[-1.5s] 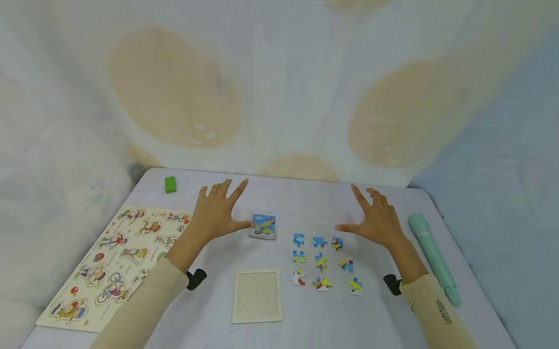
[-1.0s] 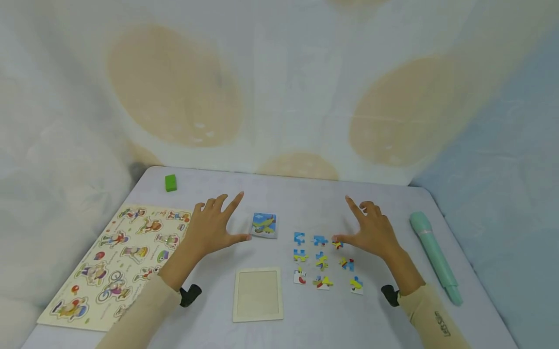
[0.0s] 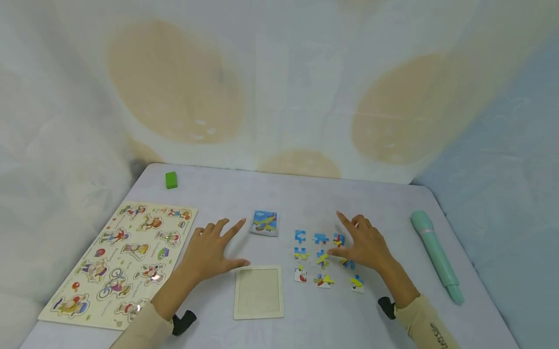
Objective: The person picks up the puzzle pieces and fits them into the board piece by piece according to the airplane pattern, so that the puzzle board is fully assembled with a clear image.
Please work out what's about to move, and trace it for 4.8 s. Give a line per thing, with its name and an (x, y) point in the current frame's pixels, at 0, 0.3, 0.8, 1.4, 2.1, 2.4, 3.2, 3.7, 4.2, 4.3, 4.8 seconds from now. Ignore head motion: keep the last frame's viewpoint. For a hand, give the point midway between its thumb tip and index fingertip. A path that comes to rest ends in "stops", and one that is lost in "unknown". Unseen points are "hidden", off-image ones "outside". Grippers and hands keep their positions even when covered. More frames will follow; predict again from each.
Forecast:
blue jigsaw corner piece with cloud: (300, 236) (300, 236) (300, 236) (300, 236) (300, 236) (300, 236) (300, 236) (300, 236) (301, 236) (301, 236) (292, 247)
left hand: (249, 241) (247, 253) (249, 276) (246, 290) stops
right hand: (335, 232) (334, 236) (331, 240) (326, 243) (312, 242) (308, 239) (301, 237) (301, 238) (302, 238) (302, 238) (293, 251)

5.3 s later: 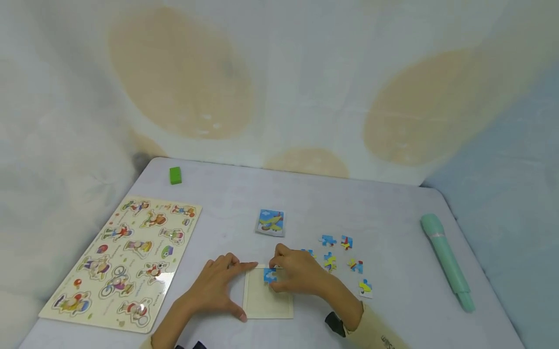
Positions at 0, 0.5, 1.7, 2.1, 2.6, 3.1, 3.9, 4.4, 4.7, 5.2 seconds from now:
blue jigsaw corner piece with cloud: (271, 275) (260, 278) (255, 277) stops
right hand: (271, 278) (261, 281) (259, 294) (258, 293) (273, 282) (306, 261) (330, 244) stops

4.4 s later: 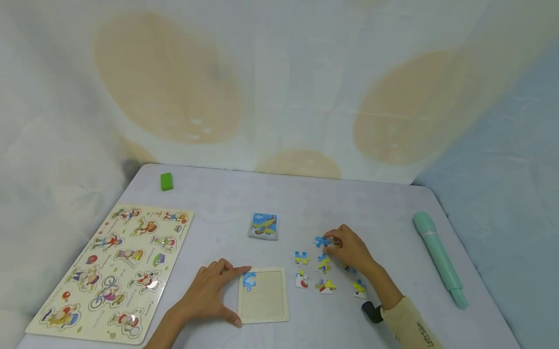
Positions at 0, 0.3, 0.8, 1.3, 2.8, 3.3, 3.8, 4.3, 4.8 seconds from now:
blue jigsaw edge piece with red tip: (322, 241) (322, 241) (323, 241) (322, 242) (303, 255) (292, 266) (280, 275) (270, 280) (264, 278)
right hand: (325, 243) (326, 242) (326, 245) (325, 246) (308, 259) (297, 269) (285, 276) (274, 281) (269, 279)

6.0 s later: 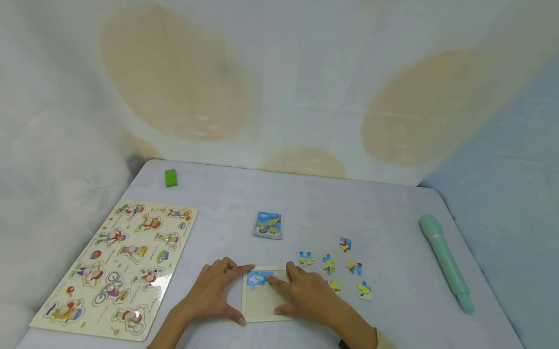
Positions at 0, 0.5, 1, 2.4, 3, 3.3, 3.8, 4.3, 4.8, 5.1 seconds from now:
right hand: (271, 295) (269, 294) (271, 291) (287, 280) (317, 269) (335, 259) (346, 248) stops

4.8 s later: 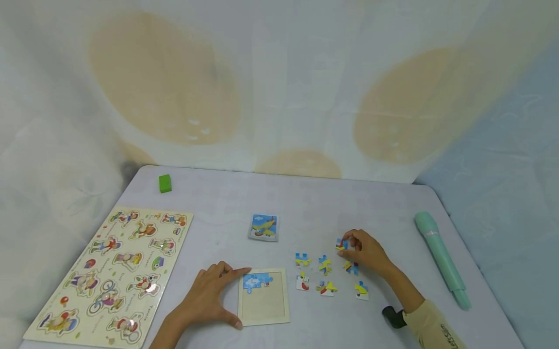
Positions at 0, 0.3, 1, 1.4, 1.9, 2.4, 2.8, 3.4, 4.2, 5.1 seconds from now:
jigsaw piece with red airplane tail: (342, 244) (343, 245) (329, 254) (318, 261) (302, 269) (284, 275) (278, 278) stops
right hand: (342, 247) (343, 247) (329, 256) (314, 264) (301, 271) (284, 279) (277, 281) (274, 281) (275, 295) (272, 294)

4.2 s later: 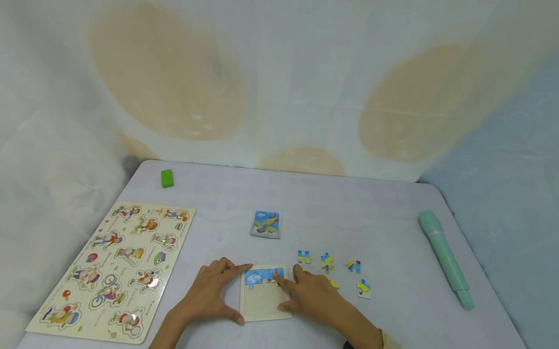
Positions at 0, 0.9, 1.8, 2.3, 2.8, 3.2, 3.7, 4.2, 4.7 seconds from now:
blue jigsaw piece with yellow wing: (304, 256) (304, 256) (304, 256) (304, 256) (304, 257) (304, 257) (304, 258) (293, 268) (272, 281)
right hand: (276, 292) (274, 292) (303, 261) (307, 258) (307, 260) (307, 261) (307, 262) (296, 271) (276, 285)

